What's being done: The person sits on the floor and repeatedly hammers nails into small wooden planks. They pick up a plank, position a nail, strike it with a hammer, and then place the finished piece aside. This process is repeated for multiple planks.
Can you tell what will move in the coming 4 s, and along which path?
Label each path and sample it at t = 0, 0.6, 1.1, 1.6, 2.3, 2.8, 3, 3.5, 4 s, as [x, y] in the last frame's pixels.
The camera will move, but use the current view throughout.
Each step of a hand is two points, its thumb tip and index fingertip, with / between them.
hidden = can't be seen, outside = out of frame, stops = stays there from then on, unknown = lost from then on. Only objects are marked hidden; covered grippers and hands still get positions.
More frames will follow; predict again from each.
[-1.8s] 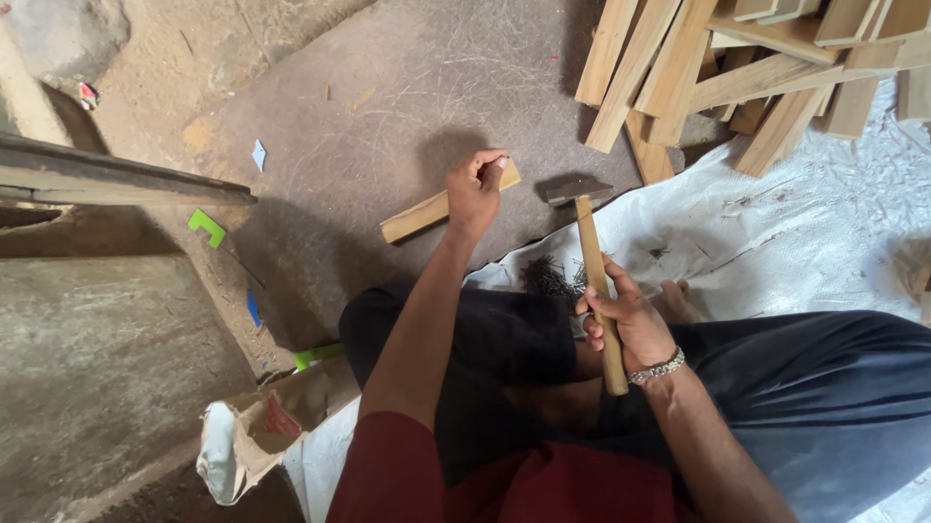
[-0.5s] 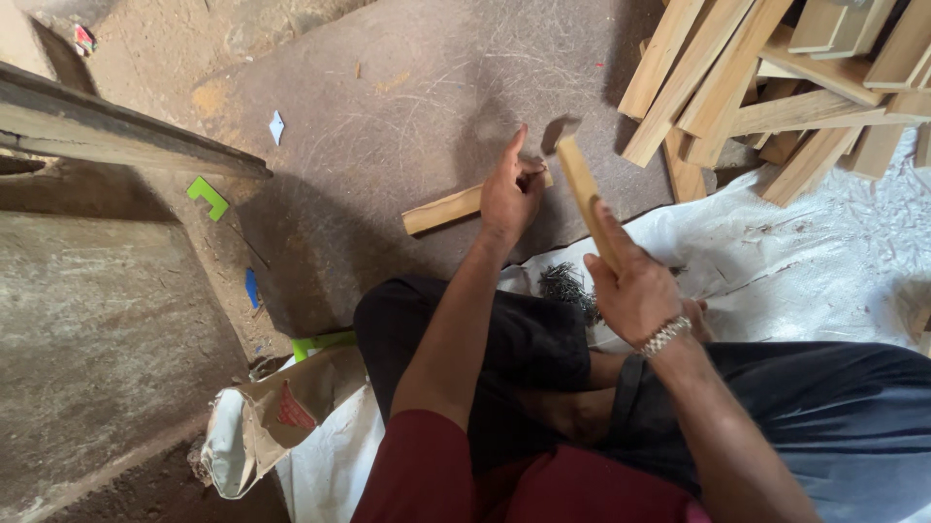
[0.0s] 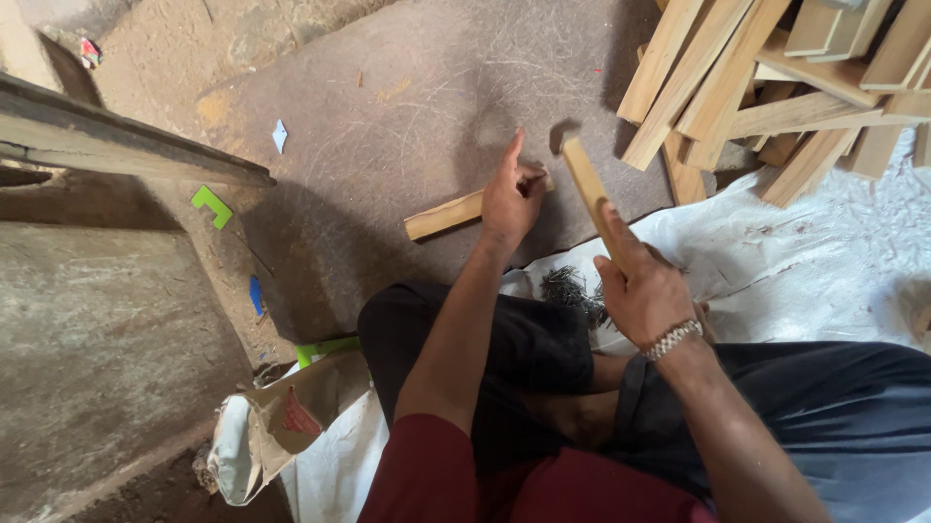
wooden-handled hammer: [595, 200] [609, 244] [624, 272] [626, 277] [586, 227] [580, 231] [607, 245] [630, 281] [617, 271]
small yellowish wooden plank: [477, 206] [477, 207] [532, 192] [496, 224] [468, 210] [468, 210] [468, 210] [468, 210] [469, 200]
left hand: [543, 179]/[515, 129] [539, 179]/[524, 137] [525, 154]/[491, 128] [511, 234]/[493, 198] [603, 319]/[610, 302] [600, 324]/[608, 311] [601, 329]/[614, 327] [532, 205]/[535, 200] [527, 169]/[536, 158]
right hand: [598, 263]/[609, 205] [601, 301]/[626, 250] [612, 316]/[641, 270] [607, 314]/[640, 266] [575, 271]/[601, 215] [580, 289]/[602, 230] [595, 287]/[623, 237] [613, 314]/[636, 268] [609, 308]/[621, 264]

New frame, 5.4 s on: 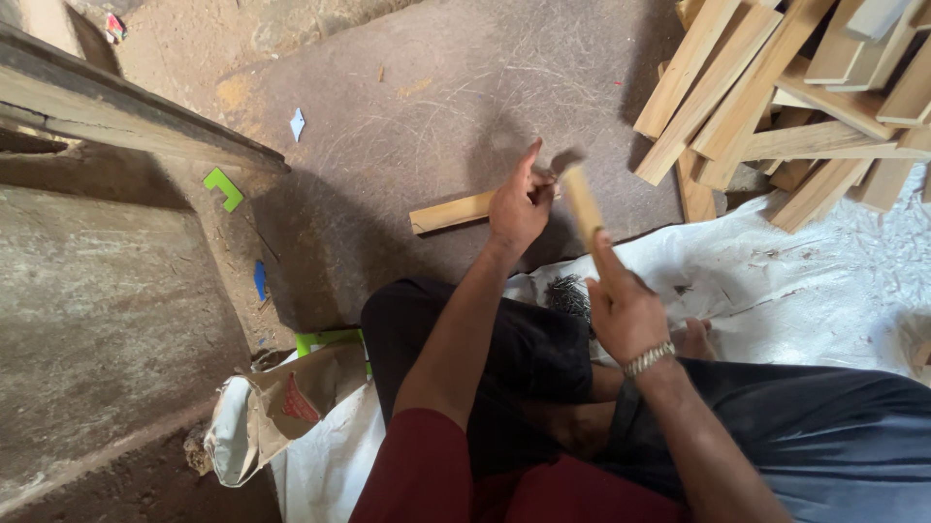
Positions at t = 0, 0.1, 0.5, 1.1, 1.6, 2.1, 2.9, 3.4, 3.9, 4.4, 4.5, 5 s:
wooden-handled hammer: [591, 225] [591, 223] [618, 225] [633, 293] [621, 282] [639, 256] [617, 304] [626, 290] [629, 305] [604, 273] [610, 281] [642, 299]
small yellowish wooden plank: [483, 206] [484, 205] [488, 207] [497, 191] [789, 177] outside stops
small reddish wooden plank: [820, 192] [820, 192] [820, 192] [820, 192] [820, 192] [820, 192] [867, 207] [606, 152] [533, 213] [495, 235] stops
left hand: [552, 187]/[537, 139] [552, 186]/[535, 136] [541, 189]/[525, 139] [517, 203]/[505, 148] [800, 201]/[800, 180] [906, 285]/[918, 253] [862, 231]/[833, 248] [571, 223]/[572, 213] [517, 250]/[515, 249] [592, 320]/[591, 316] [592, 324]/[592, 320] [556, 228]/[565, 220]
right hand: [588, 283]/[602, 230] [589, 277]/[602, 221] [602, 274]/[632, 237] [612, 325]/[635, 290] [610, 300]/[627, 261] [595, 331]/[604, 287] [607, 317]/[618, 280] [613, 318]/[629, 277] [608, 328]/[656, 282] [592, 320]/[620, 261] [595, 326]/[626, 273] [635, 325]/[647, 284]

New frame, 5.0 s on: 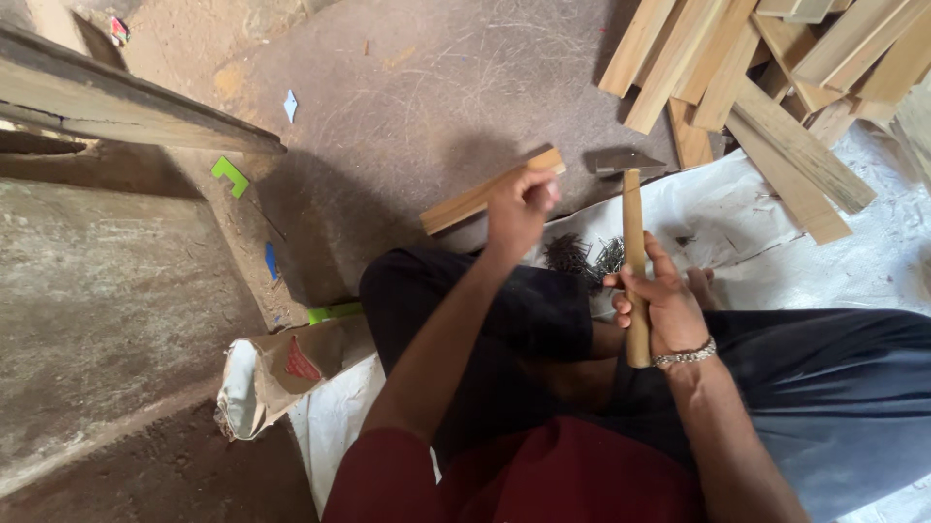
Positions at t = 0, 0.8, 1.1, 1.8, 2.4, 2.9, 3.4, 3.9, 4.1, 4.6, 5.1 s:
wooden-handled hammer: [634, 247] [633, 240] [629, 237] [608, 177] [639, 199] [623, 234] [625, 254] [629, 247] [637, 254] [588, 220] [620, 248]
small reddish wooden plank: [489, 193] [491, 192] [486, 191] [483, 196] [490, 196] [483, 186] [496, 152] [504, 182] [517, 177] [471, 179] [471, 179]
left hand: [546, 185]/[555, 176] [552, 148]/[557, 136] [556, 154]/[560, 141] [550, 161]/[532, 111] [543, 167]/[529, 113] [534, 172]/[527, 144] [456, 126]/[426, 108] [536, 192]/[526, 161] [560, 195]/[548, 160] [584, 299]/[593, 286] [590, 270]/[591, 268]
right hand: [628, 272]/[640, 233] [635, 258]/[636, 225] [614, 268]/[639, 227] [601, 239]/[625, 188] [602, 248]/[642, 205] [603, 278]/[637, 228] [600, 280]/[636, 233] [610, 287]/[646, 243] [617, 285]/[655, 243] [578, 273]/[602, 222] [603, 285]/[635, 235]

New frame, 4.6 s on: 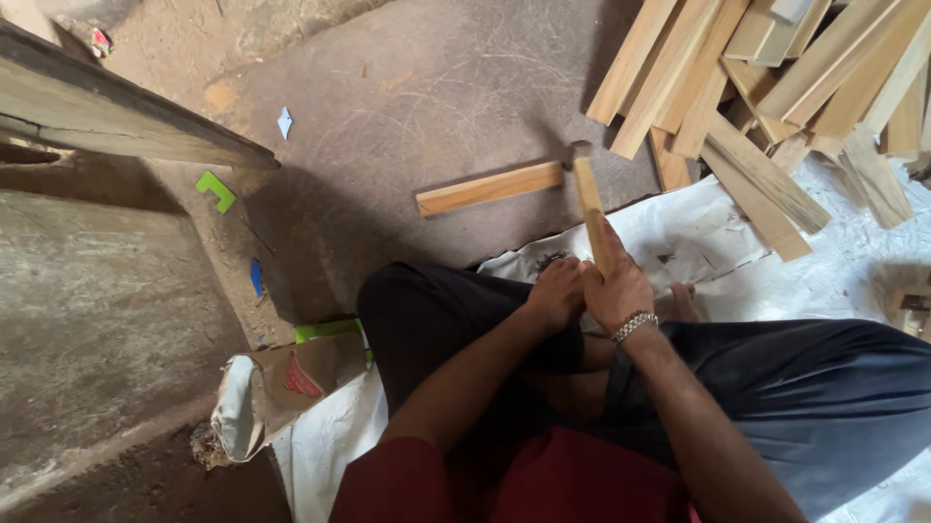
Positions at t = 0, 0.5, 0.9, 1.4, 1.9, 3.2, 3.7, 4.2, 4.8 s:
wooden-handled hammer: [594, 215] [626, 241] [632, 235] [635, 231] [621, 219] [600, 185] [610, 257] [617, 228] [633, 194]
small reddish wooden plank: [490, 189] [490, 189] [490, 189] [495, 163] [485, 166] [484, 172] [485, 168] [719, 112] outside
small dark-grained wooden plank: [768, 174] [768, 174] [768, 174] [768, 174] [768, 174] [768, 174] [768, 174] [768, 174] [829, 129]
left hand: [589, 292]/[597, 280] [595, 264]/[595, 262] [542, 162]/[542, 157] [546, 140]/[548, 131] [548, 148]/[548, 135] [533, 157]/[517, 106] [531, 152]/[524, 126] [663, 141]/[671, 110] [860, 188]/[894, 170]
right hand: [585, 266]/[607, 217] [611, 277]/[640, 228] [615, 273]/[646, 223] [618, 271]/[648, 221] [607, 266]/[635, 211] [590, 231]/[611, 191] [595, 285]/[623, 240] [605, 263]/[619, 220] [607, 269]/[610, 257]

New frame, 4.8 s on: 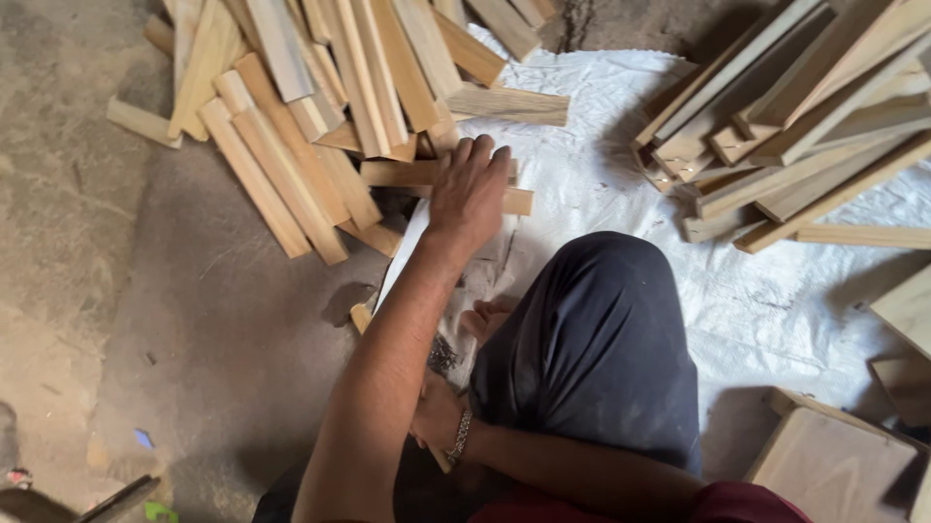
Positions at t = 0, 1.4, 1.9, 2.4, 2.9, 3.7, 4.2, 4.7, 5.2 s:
wooden-handled hammer: [367, 328] [357, 387] [337, 378] [318, 391] [378, 394] [378, 378] [292, 392] [281, 390] [315, 375]
small dark-grained wooden plank: [433, 173] [236, 442] [236, 442] [236, 442] [232, 443] [199, 460] [204, 464] [199, 464] [195, 472]
left hand: [493, 191]/[501, 157] [337, 412]/[322, 405] [409, 395]/[407, 384] [376, 400]/[376, 389] [279, 352]/[274, 344] [276, 357]/[265, 349] [284, 356]/[235, 349] [284, 355]/[229, 352] [286, 364]/[226, 359]
right hand: [394, 403]/[393, 387] [381, 427]/[353, 381] [368, 418]/[340, 368] [347, 422]/[306, 376] [383, 417]/[385, 390] [399, 425]/[399, 371] [330, 430]/[302, 390] [329, 426]/[293, 392] [363, 413]/[330, 377]

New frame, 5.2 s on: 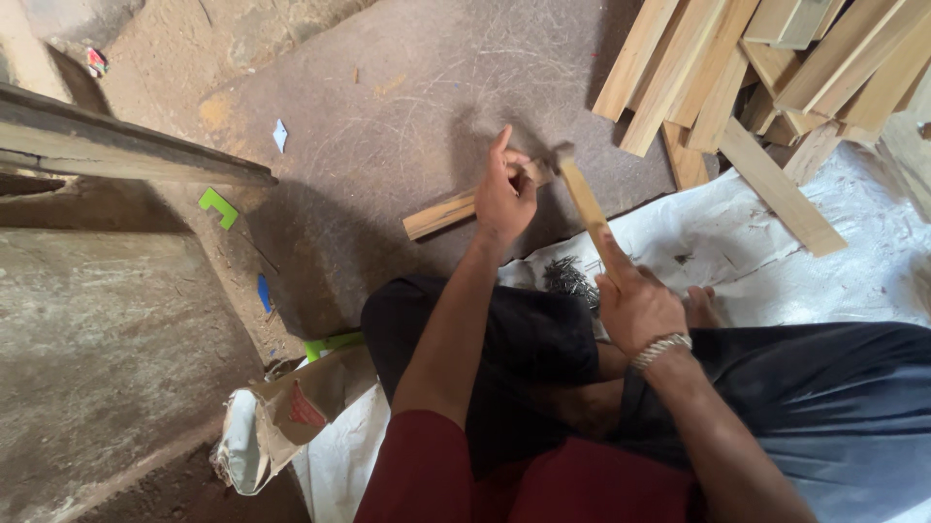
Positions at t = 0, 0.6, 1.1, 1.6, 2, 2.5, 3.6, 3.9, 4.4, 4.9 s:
wooden-handled hammer: [589, 215] [628, 252] [625, 248] [606, 215] [595, 237] [628, 273] [625, 253] [620, 250] [605, 197] [596, 190]
small dark-grained wooden plank: [473, 205] [557, 172] [535, 182] [499, 212] [499, 212] [499, 212] [499, 183] [494, 180] [471, 185] [466, 187]
left hand: [529, 180]/[503, 128] [529, 126]/[496, 99] [478, 201]/[462, 188] [609, 299]/[614, 284] [605, 313]/[612, 304] [597, 317]/[602, 308] [537, 146]/[538, 135] [538, 147]/[539, 137] [539, 157]/[528, 124] [536, 161]/[513, 117]
right hand: [598, 281]/[606, 228] [617, 298]/[646, 250] [612, 301]/[642, 251] [613, 279]/[629, 223] [597, 294]/[612, 239] [623, 317]/[638, 269] [619, 304]/[634, 257] [615, 303]/[631, 256] [601, 270]/[625, 221] [592, 259]/[616, 213]

